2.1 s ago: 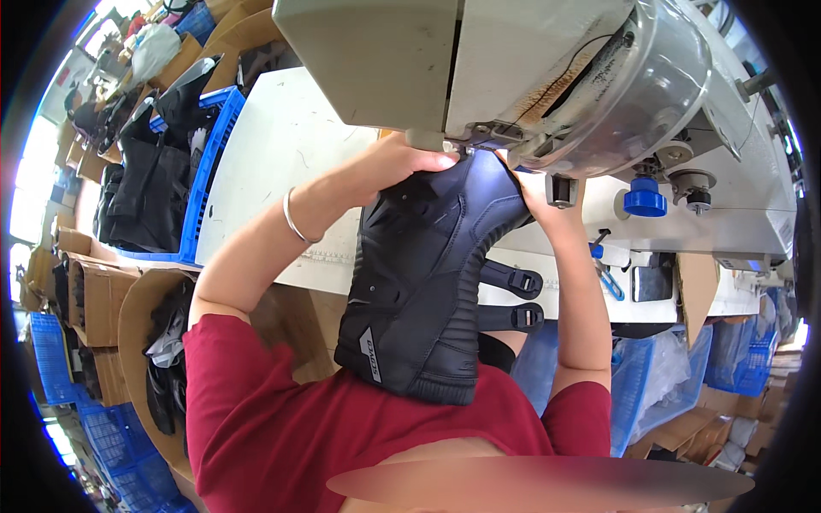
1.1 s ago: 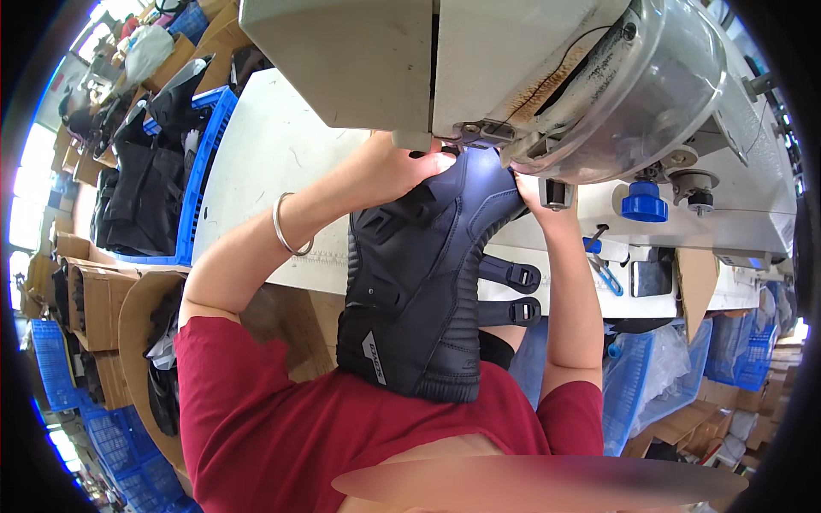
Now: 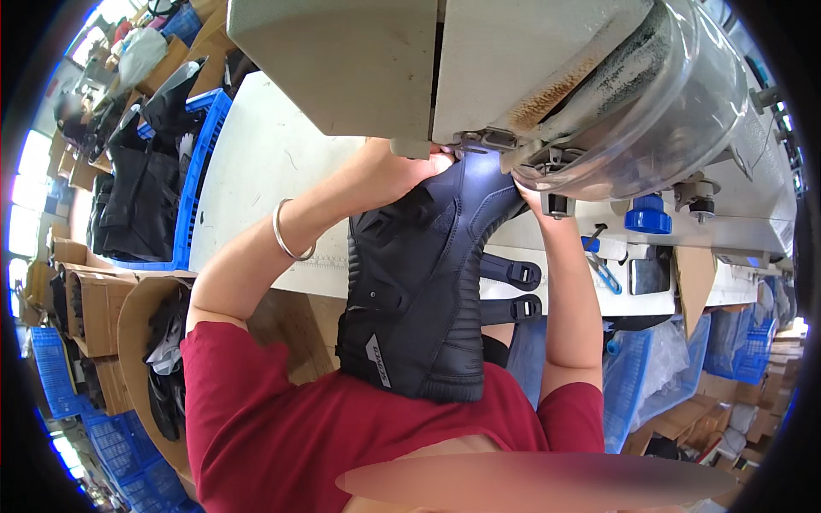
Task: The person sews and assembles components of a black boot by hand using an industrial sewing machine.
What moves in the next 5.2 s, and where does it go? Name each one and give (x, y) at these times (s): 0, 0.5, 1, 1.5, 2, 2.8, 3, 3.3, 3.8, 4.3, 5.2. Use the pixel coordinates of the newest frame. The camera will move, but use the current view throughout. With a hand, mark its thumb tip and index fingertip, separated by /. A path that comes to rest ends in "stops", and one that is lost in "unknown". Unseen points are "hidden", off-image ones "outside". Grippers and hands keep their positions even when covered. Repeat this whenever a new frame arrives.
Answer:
black boot upper with buckle straps: (426, 272) (424, 273) (420, 269) (446, 262) (427, 259) (425, 258) (422, 253) (426, 252) (462, 254) (472, 253) (483, 244)
left hand: (445, 162)/(449, 148) (438, 158)/(437, 142) (429, 155)/(444, 144) (443, 179)/(454, 150) (438, 174)/(451, 142) (434, 154)/(449, 136) (436, 148)/(452, 131) (434, 141)/(450, 127) (432, 165)/(446, 150) (436, 153)/(447, 143) (423, 130)/(436, 132)
right hand: (520, 159)/(515, 152) (529, 145)/(521, 134) (457, 420)/(470, 319) (467, 350)/(485, 309) (449, 350)/(468, 313) unknown

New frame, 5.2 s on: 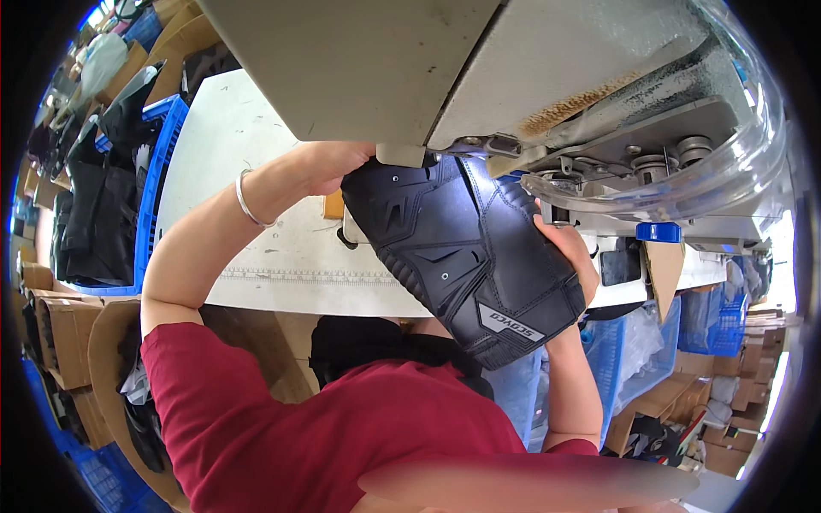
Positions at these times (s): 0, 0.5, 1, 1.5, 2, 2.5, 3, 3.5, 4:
black boot upper with buckle straps: (464, 250) (468, 240) (472, 236) (481, 227) (482, 219) (482, 207) (484, 200) (481, 214) (478, 199)
left hand: (397, 132)/(410, 134) (400, 119)/(409, 122) (402, 102)/(417, 112) (412, 106)/(425, 120) (403, 121)/(418, 122) (390, 139)/(409, 132) (386, 138)/(410, 135) (394, 138)/(413, 126) (385, 147)/(404, 152)
right hand: (528, 250)/(540, 220) (532, 239)/(543, 209) (533, 229)/(549, 189) (546, 303)/(576, 267) (503, 305)/(524, 264) (557, 260)/(571, 224) (566, 245)/(578, 206) (535, 269)/(557, 237) (586, 206)/(598, 179)

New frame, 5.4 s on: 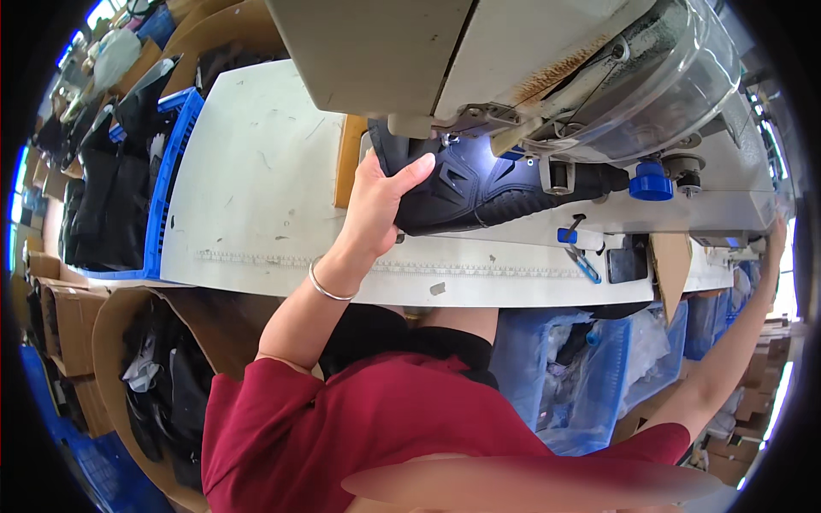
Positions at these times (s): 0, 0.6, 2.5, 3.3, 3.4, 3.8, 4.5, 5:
black boot upper with buckle straps: (481, 182) (479, 183) (436, 178) (411, 180) (409, 177) (410, 183) (410, 177) (428, 186)
left hand: (430, 156)/(426, 140) (434, 156)/(425, 133) (413, 190)/(399, 159) (384, 206)/(404, 176) (386, 206)/(403, 177) (389, 206)/(401, 176) (376, 185)/(398, 161) (358, 147)/(381, 135)
right hand: (774, 217)/(768, 214) (760, 224)/(760, 213) (526, 106)/(526, 101) (500, 200)/(485, 199) (499, 198)/(486, 199) (500, 196)/(489, 197) (489, 205)/(476, 206) (456, 217)/(446, 210)

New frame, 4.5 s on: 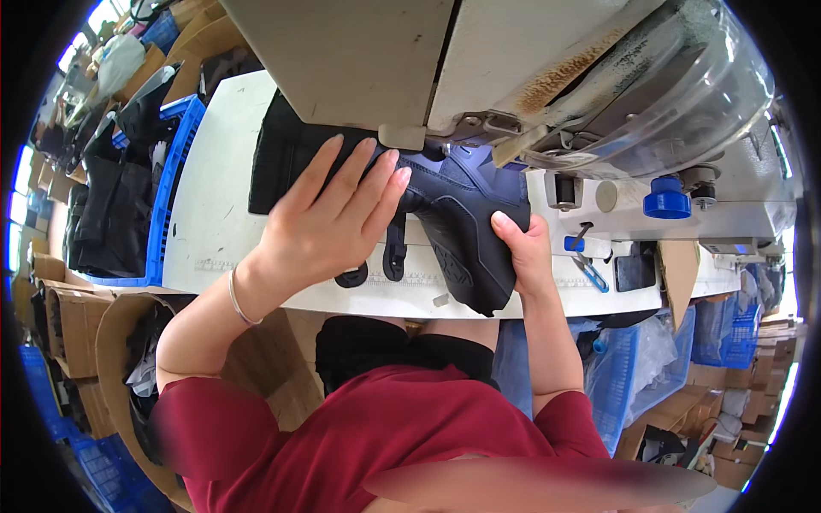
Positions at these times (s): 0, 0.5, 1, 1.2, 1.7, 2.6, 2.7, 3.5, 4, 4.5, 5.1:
black boot upper with buckle straps: (410, 186) (430, 196) (429, 200) (431, 192) (433, 190) (441, 183) (441, 183) (434, 180) (431, 168) (444, 153) (415, 116)
left hand: (375, 195)/(397, 170) (357, 156)/(379, 143) (364, 160)/(387, 143) (421, 268)/(434, 234) (407, 267)/(431, 256) (395, 250)/(435, 230) (396, 245)/(436, 225) (372, 221)/(412, 202) (360, 199)/(404, 184) (377, 169)/(411, 157) (393, 176)/(422, 152)
right hand: (494, 215)/(480, 217) (459, 228)/(449, 220) (482, 238)/(475, 252) (520, 212)/(514, 189) (508, 197)/(494, 168) (504, 177)/(514, 162) (505, 177)/(514, 163) (506, 180)/(517, 165) (509, 185)/(512, 165) (509, 164)/(521, 177) (524, 185)/(531, 159)

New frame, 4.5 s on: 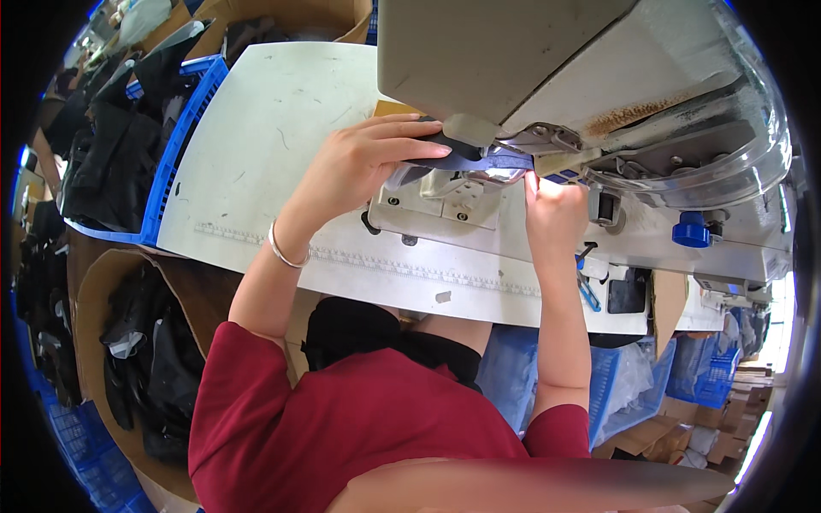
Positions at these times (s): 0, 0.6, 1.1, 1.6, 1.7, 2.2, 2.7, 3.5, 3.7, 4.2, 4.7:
black boot upper with buckle straps: (468, 154) (451, 113) (330, 162) (356, 199) (361, 199) (375, 193) (370, 186) (397, 169) (411, 162) (436, 152) (362, 170)
left hand: (402, 159)/(439, 152) (417, 168)/(452, 149) (382, 304)/(373, 262) (303, 244)/(335, 190) (299, 241)/(340, 193) (308, 234)/(347, 201) (308, 226)/(343, 194) (299, 191)/(361, 135) (325, 146)/(370, 102) (370, 136)/(399, 94) (274, 233)/(260, 200)
right hand: (526, 174)/(536, 188) (539, 196)/(549, 173) (380, 184)/(377, 171) (432, 227)/(424, 208) (432, 228)/(422, 210) (443, 235)/(431, 215) (434, 259)/(429, 251) (454, 251)/(439, 255) (461, 210)/(444, 211) (494, 178)/(475, 177) (416, 235)/(427, 195)

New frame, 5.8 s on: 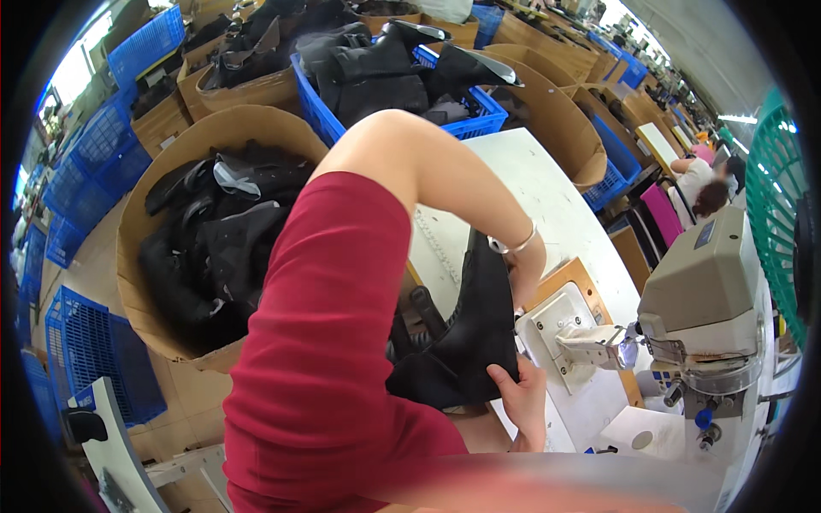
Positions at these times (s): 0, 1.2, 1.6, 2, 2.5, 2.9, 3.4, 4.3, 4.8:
black boot upper with buckle straps: (477, 327) (575, 315) (560, 318) (575, 305) (600, 301) (620, 279) (598, 281) (176, 220) hidden
left hand: (502, 326)/(480, 318) (514, 308)/(546, 314) (513, 314)/(549, 318) (527, 311)/(553, 315) (545, 305)/(577, 300) (570, 280)/(601, 274) (578, 285)/(601, 277) (361, 165)/(356, 164) (503, 106)/(514, 95)

